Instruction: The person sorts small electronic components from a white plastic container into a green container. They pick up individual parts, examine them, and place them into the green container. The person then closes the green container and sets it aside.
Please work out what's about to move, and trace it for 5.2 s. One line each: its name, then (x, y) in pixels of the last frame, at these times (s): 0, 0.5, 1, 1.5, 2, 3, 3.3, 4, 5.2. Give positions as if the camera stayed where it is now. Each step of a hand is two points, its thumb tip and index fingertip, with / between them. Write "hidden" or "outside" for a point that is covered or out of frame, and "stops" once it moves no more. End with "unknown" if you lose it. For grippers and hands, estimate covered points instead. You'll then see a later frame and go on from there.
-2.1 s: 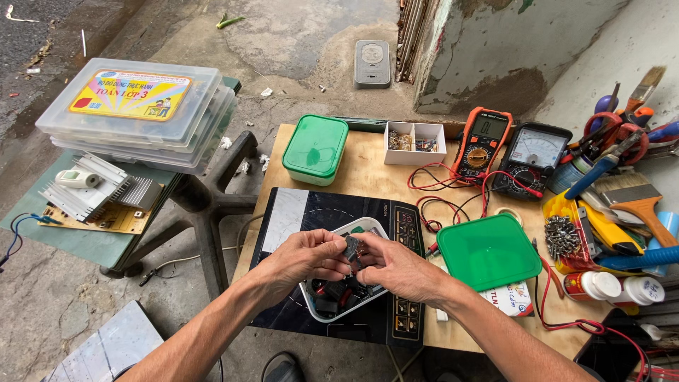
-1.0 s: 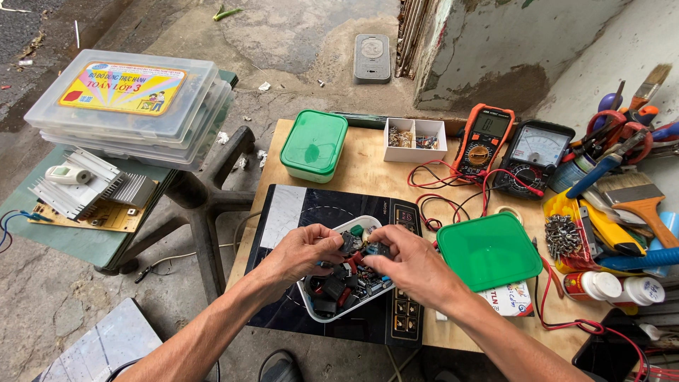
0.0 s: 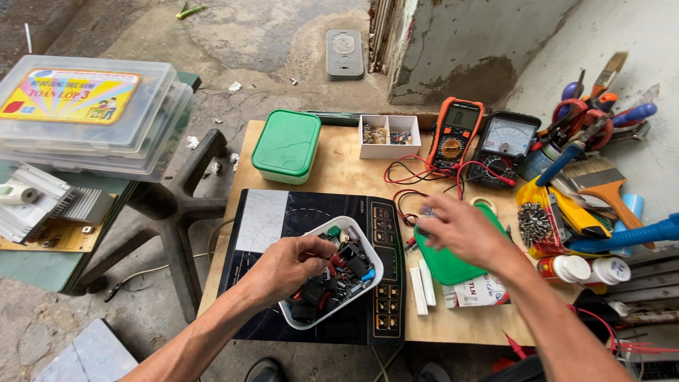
black component with coloured wires: (426, 221) (471, 255) (475, 251) stops
left hand: (325, 266)/(333, 254) (331, 261)/(334, 251) (341, 277)/(350, 266) (335, 281)/(334, 269) (335, 271)/(334, 266) (334, 288)/(334, 287) (313, 297)/(321, 305) (317, 290)/(322, 264) (332, 291)/(333, 268)
right hand: (421, 224)/(419, 213) (466, 248)/(467, 243) (391, 257)/(391, 250) (376, 260)/(378, 258) (369, 257)/(350, 255) (366, 262)/(363, 248) (379, 263)/(367, 260) (372, 274)/(352, 276) (372, 262)/(358, 263)

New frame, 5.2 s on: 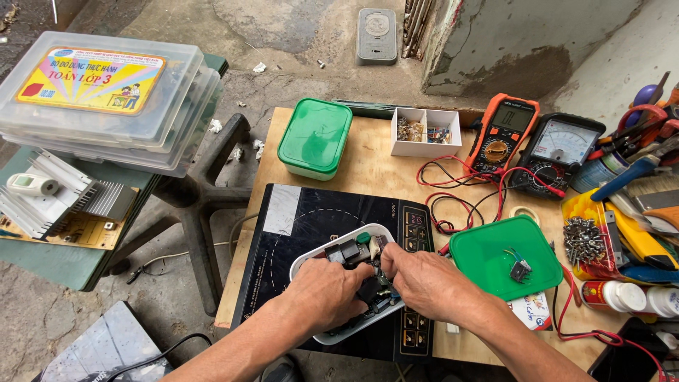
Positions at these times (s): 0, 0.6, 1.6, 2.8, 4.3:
left hand: (362, 302)/(362, 276) (361, 289)/(354, 276) (359, 277)/(348, 269) (350, 279)/(353, 265) (352, 285)/(347, 275)
right hand: (407, 275)/(391, 275) (413, 282)/(398, 283) (390, 273)/(369, 262) (394, 266)/(380, 257) (493, 246)/(491, 259)

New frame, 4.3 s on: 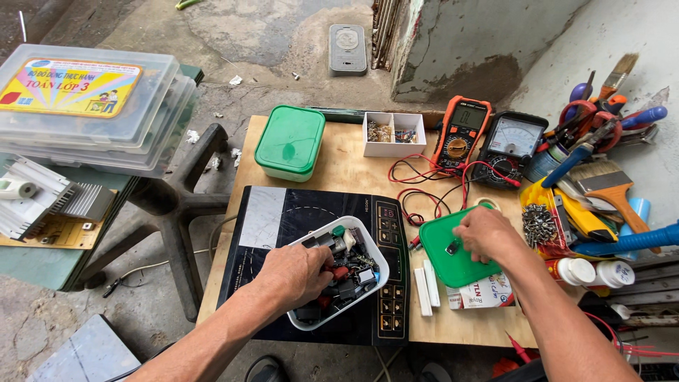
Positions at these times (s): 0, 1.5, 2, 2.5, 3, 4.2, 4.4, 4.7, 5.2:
cream block component: hidden (329, 235) (327, 269) (335, 256) hidden hidden hidden hidden hidden
left hand: (329, 276)/(325, 267) (335, 234)/(323, 236) (328, 266)/(317, 268) (335, 254)/(325, 258) (318, 244)/(316, 230) (306, 267)/(304, 253) (303, 272)/(304, 256) (319, 263)/(319, 253) (333, 250)/(332, 242)
right hand: (458, 233)/(458, 246) (381, 268)/(380, 261) (375, 253)/(356, 239) (367, 255)/(380, 266) (360, 251)/(350, 243) (326, 253)/(333, 238) (344, 252)/(347, 242) (371, 263)/(362, 246) (384, 242)/(374, 229)

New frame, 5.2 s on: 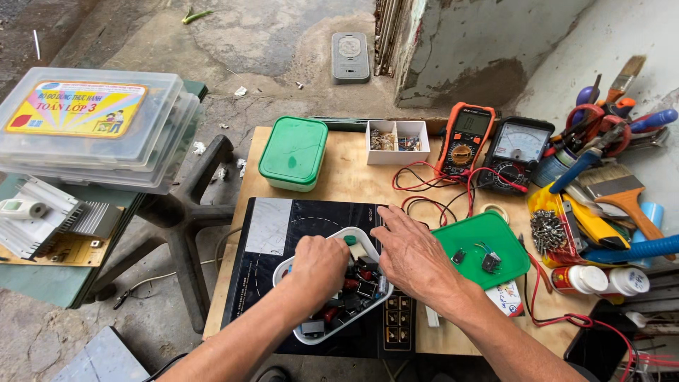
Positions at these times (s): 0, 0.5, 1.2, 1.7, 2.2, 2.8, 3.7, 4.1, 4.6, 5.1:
flat grey strip: hidden hidden hidden (345, 271) (327, 274) (324, 272) (351, 255) (354, 252) (372, 252) (413, 276)
left hand: (337, 261)/(335, 252) (340, 277)/(331, 269) (335, 273)/(331, 262) (342, 286)/(343, 262) (304, 271)/(304, 240) (282, 264)/(289, 244) (325, 259)/(326, 228) (349, 250)/(357, 238) (365, 249)/(371, 230) (402, 260)/(409, 256)
right hand: (387, 252)/(377, 239) (389, 266)/(382, 261) (386, 276)/(375, 258) (369, 256)/(361, 256) (337, 268)/(326, 264) (337, 274)/(337, 272) (358, 262)/(360, 258) (354, 265)/(358, 251) (370, 283)/(360, 262) (403, 287)/(408, 283)

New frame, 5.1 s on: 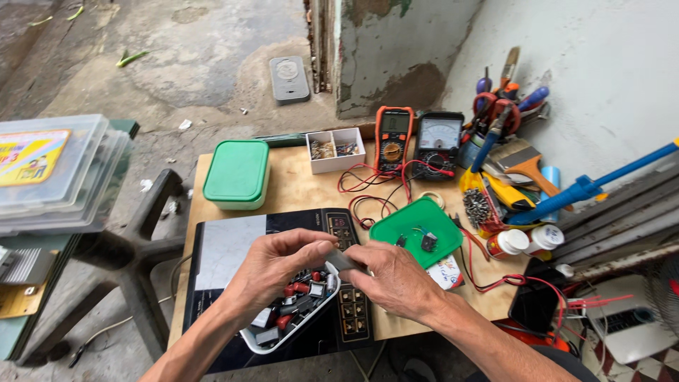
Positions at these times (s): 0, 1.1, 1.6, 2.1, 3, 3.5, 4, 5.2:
flat grey strip: (343, 261) (522, 216) (521, 213) (518, 213) (516, 219) stops
blue block capacitor: (258, 293) (258, 293) (258, 293) (258, 293) (265, 285) (226, 248) (225, 250) hidden
left hand: (327, 247)/(337, 243) (307, 242)/(312, 227) (306, 243)/(312, 229) (286, 250)/(289, 234) (255, 295)/(256, 275) (229, 261)/(219, 250) (228, 259)/(219, 252) (227, 300)/(231, 301)
right hand: (342, 275)/(347, 271) (515, 220)/(520, 208) (511, 214)/(514, 218) (500, 221)/(514, 226) (294, 274)/(287, 276) (274, 283)/(260, 278) (278, 311)/(273, 301) (264, 322)/(256, 307)

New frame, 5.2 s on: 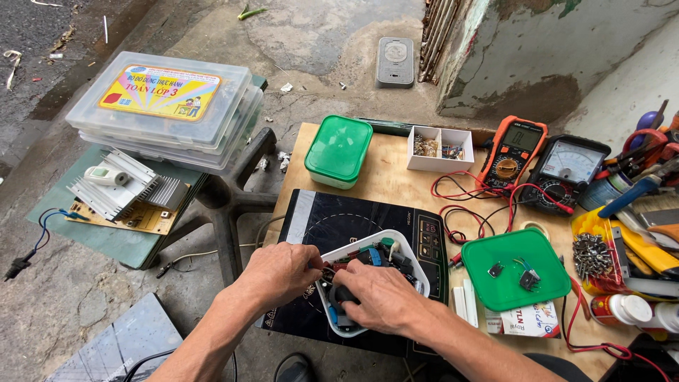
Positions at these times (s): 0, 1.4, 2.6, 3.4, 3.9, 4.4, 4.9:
dark grey ring: (342, 296) (339, 240) (349, 240) (346, 232) stops
thin looped grey cable: hidden (340, 280) (340, 280) (340, 280) (340, 280) (333, 279) (408, 229)
left hand: (315, 270)/(316, 272) (336, 241)/(335, 244) (352, 241)/(345, 254) (330, 231)/(329, 229) (328, 290)/(328, 290) (309, 280)/(307, 280) (347, 332)/(341, 305)
right hand: (345, 304)/(339, 286) (395, 252)/(383, 251) (400, 235)/(386, 237) (406, 230)/(401, 235) (368, 306)/(371, 294) (363, 282)/(356, 287) (399, 235)/(400, 233)

